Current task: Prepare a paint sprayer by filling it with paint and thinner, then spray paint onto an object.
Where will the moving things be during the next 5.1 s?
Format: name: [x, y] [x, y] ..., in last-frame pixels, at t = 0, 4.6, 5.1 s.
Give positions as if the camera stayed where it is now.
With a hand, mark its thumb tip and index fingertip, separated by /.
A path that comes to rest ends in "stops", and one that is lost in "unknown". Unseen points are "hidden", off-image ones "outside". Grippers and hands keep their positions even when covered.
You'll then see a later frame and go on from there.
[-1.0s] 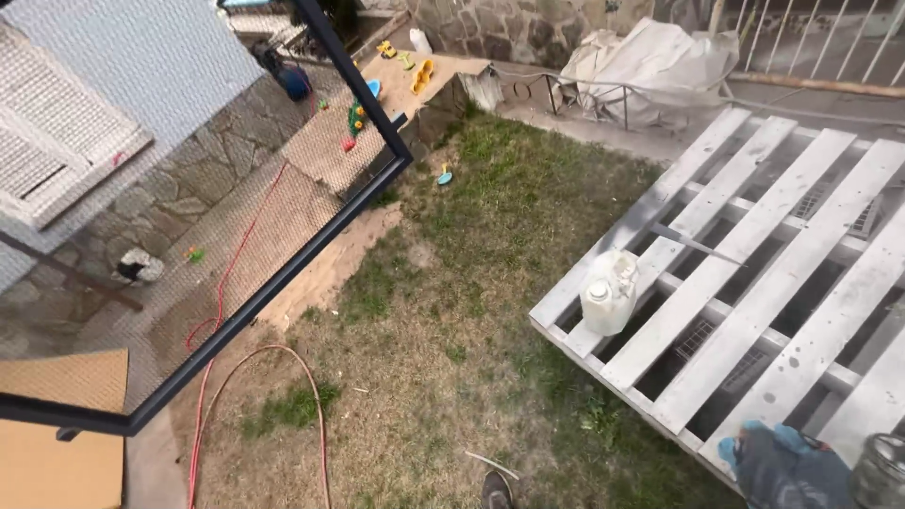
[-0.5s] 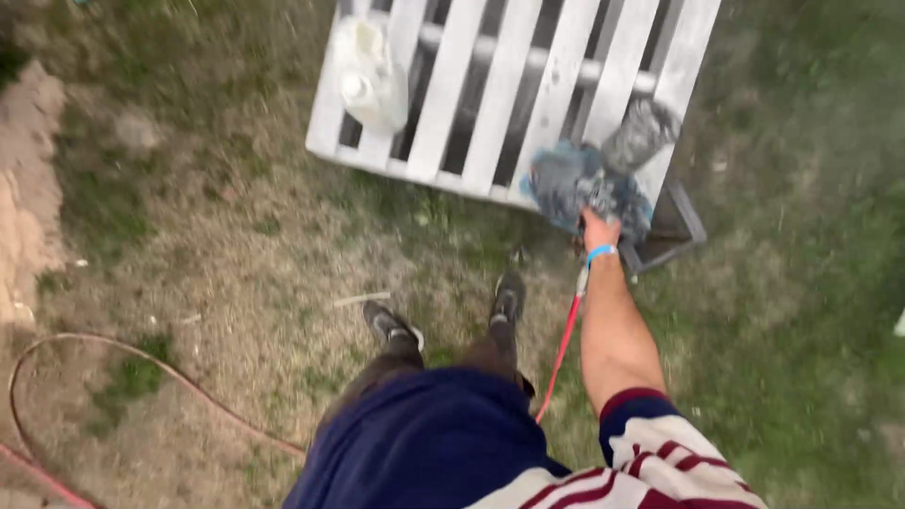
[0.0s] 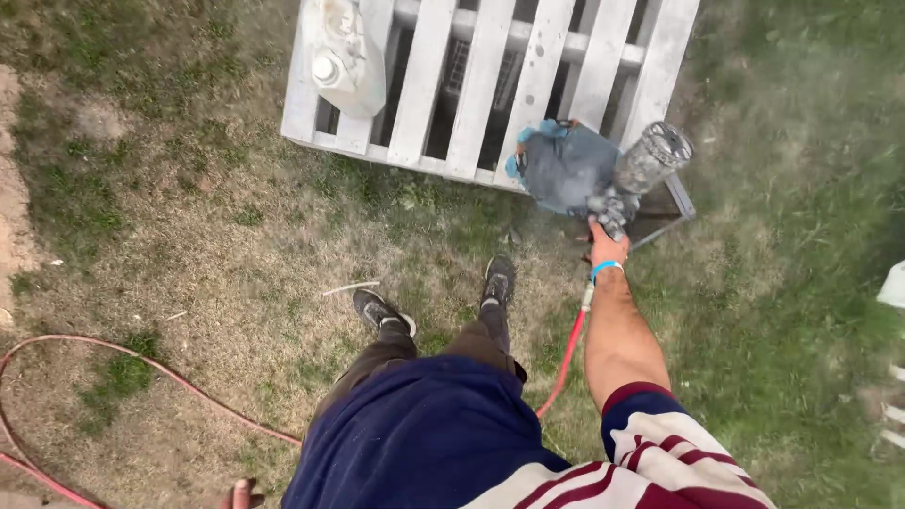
metal paint spray gun with cup and red air hose: [633, 178] [657, 16] [655, 16]
right hand: [594, 217]/[604, 225] [653, 63]/[659, 69] [648, 55]/[652, 64]

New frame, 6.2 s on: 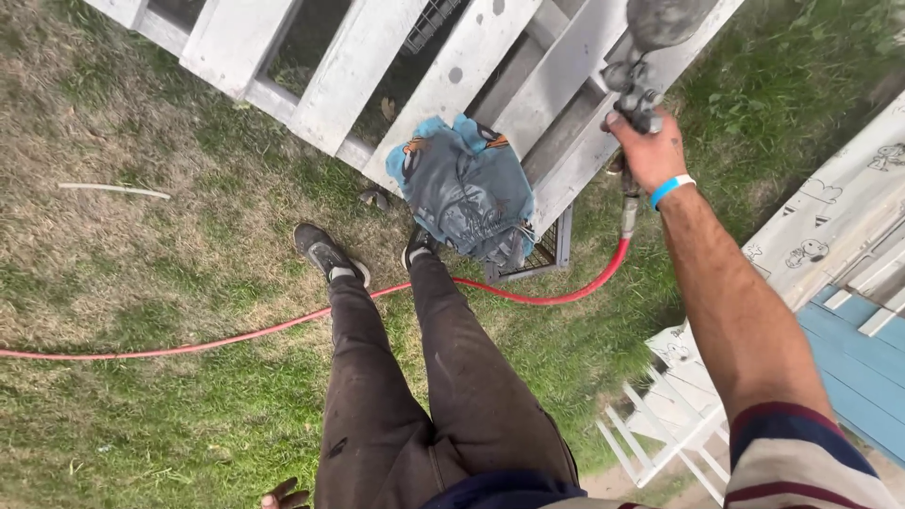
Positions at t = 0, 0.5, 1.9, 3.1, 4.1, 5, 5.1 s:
metal paint spray gun with cup and red air hose: [645, 57] [641, 45] [529, 6] [555, 13] [527, 168] [550, 230] [520, 219]
left hand: [272, 473]/[299, 467] [274, 462]/[298, 454] [41, 401]/[110, 400] [219, 483]/[257, 462] outside/[213, 500] outside outside
right hand: [610, 117]/[617, 119] [608, 102]/[650, 98] [499, 84]/[518, 95] [529, 92]/[532, 109] [509, 237]/[513, 240] [501, 279]/[508, 279] [499, 277]/[507, 278]

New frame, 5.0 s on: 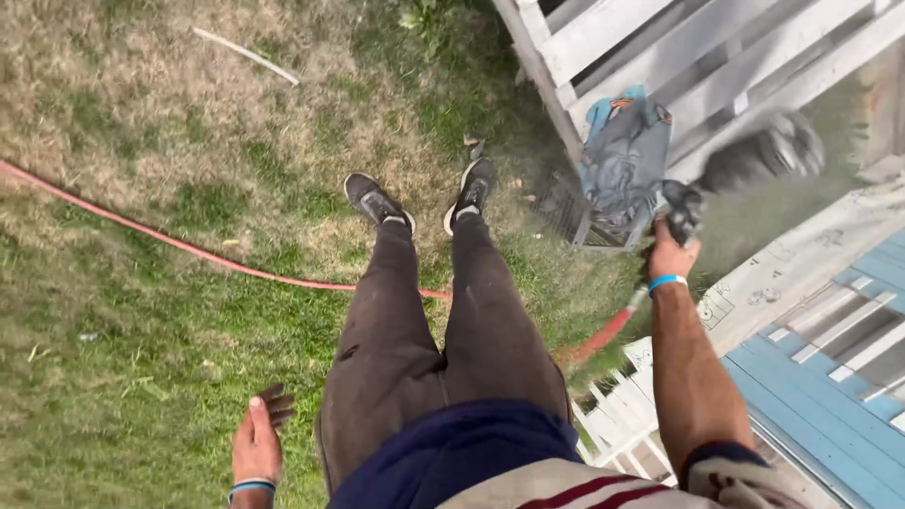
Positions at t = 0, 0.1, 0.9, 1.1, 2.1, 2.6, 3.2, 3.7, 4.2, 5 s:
metal paint spray gun with cup and red air hose: [714, 181] [680, 172] [709, 159] [698, 187] [667, 201] [669, 213] [666, 220] [663, 198] [663, 198] [666, 213]
left hand: [253, 398]/[278, 388] [250, 399]/[275, 389] [245, 398]/[270, 388] [243, 397]/[268, 387] [290, 383]/[303, 376] [334, 392]/[342, 385] [347, 398]/[350, 389] stops
right hand: [651, 216]/[651, 219] [643, 216]/[645, 221] [647, 196]/[644, 202] [645, 210]/[649, 207] [620, 223]/[618, 230] [627, 238]/[623, 243] [629, 243]/[626, 247] [622, 222]/[626, 236] [626, 220]/[624, 227] [627, 231]/[629, 240]

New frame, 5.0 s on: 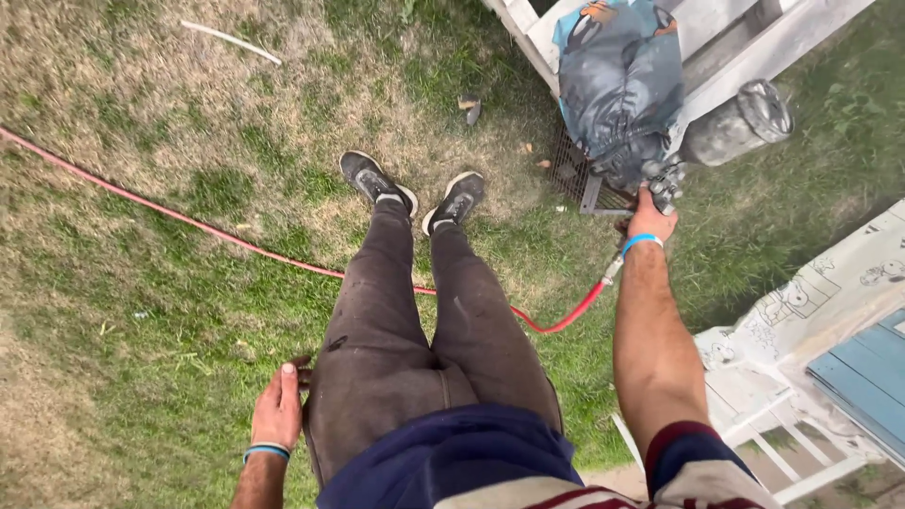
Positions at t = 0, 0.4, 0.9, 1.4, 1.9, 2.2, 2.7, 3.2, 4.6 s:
metal paint spray gun with cup and red air hose: [696, 150] [689, 146] [699, 90] [686, 80] [681, 91] [733, 142] outside [868, 167] [687, 90]
paint-stained blue cartoon-print rag: [619, 85] [619, 85] [619, 85] [619, 85] [619, 85] [619, 85] [619, 85] [619, 85] [650, 56]
left hand: [287, 363]/[304, 357] [286, 357]/[304, 351] [270, 359]/[290, 354] [220, 330]/[246, 327] [196, 294]/[222, 294] [235, 262]/[262, 263] [389, 219]/[396, 225] [374, 218]/[380, 230] [641, 62]/[649, 49]
right hand: [643, 178]/[650, 190] [635, 180]/[636, 191] [644, 132]/[650, 136] [630, 124]/[653, 129] [621, 126]/[628, 136] [659, 179]/[658, 164] [860, 292]/[837, 248] [766, 184]/[745, 163] [624, 133]/[622, 137]

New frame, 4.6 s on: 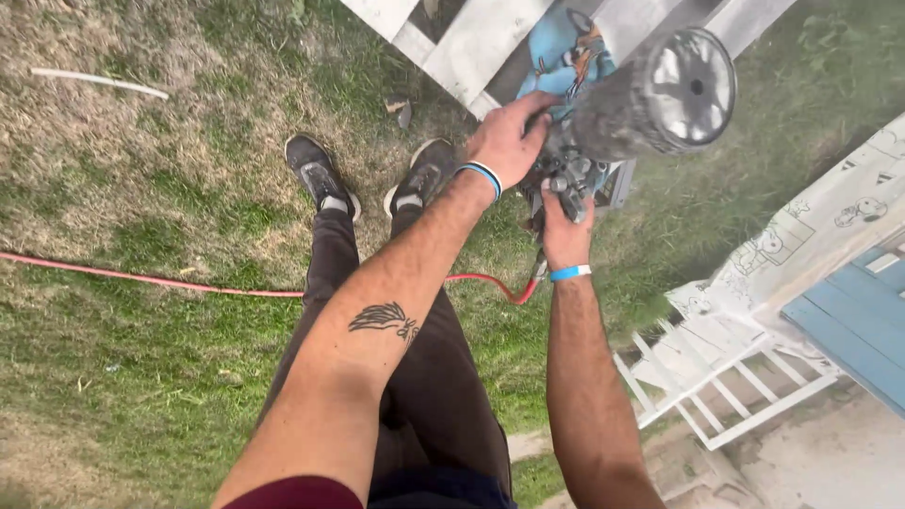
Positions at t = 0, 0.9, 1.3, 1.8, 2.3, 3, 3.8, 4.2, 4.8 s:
metal paint spray gun with cup and red air hose: [608, 130] [600, 146] [590, 133] [601, 149] [605, 170] [635, 112] [575, 75] [627, 177] [601, 232]
paint-stained blue cartoon-print rag: [566, 85] [550, 99] [546, 90] [549, 94] [559, 102] [534, 110] stops
left hand: [546, 117]/[555, 97] [539, 135]/[547, 133] [534, 142]/[538, 135] [537, 147]/[540, 139] [532, 162]/[538, 157] [335, 129]/[322, 109] [118, 355]/[124, 338] [101, 378]/[110, 364] [121, 378]/[126, 364]
right hand: [544, 186]/[545, 186] [550, 204]/[557, 198] [551, 202]/[555, 194] [550, 205]/[561, 195] [552, 217]/[555, 211] [584, 184]/[580, 183] [508, 136]/[507, 142] [538, 195]/[542, 182] [511, 257]/[512, 242]

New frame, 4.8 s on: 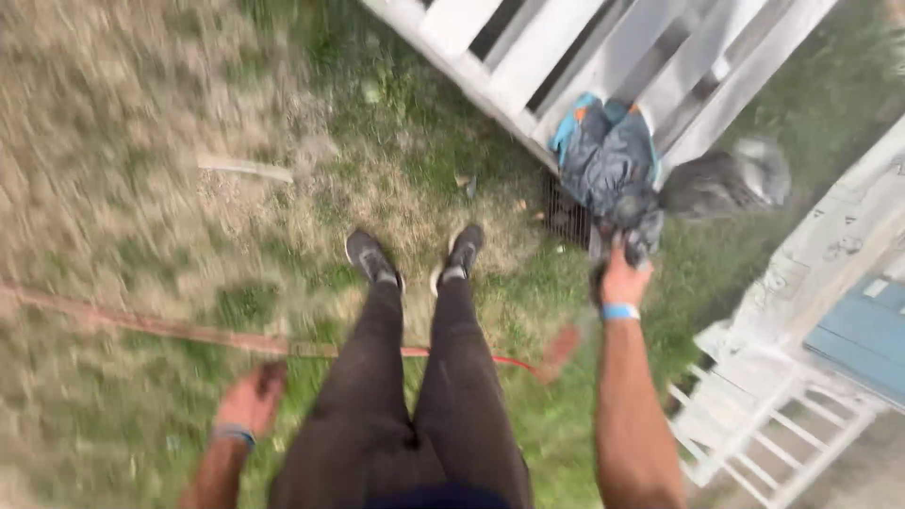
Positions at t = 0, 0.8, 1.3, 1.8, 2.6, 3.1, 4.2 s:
metal paint spray gun with cup and red air hose: [676, 198] [639, 95] [642, 175] [647, 264] [708, 419] outside outside
left hand: [278, 360]/[272, 353] [271, 371]/[269, 361] [267, 373]/[264, 362] [305, 350]/[291, 328] [582, 465]/[583, 440] outside outside
right hand: [606, 227]/[602, 220] [597, 151]/[596, 157] [588, 206]/[585, 211] [588, 298]/[586, 302] [638, 421]/[628, 413] outside outside

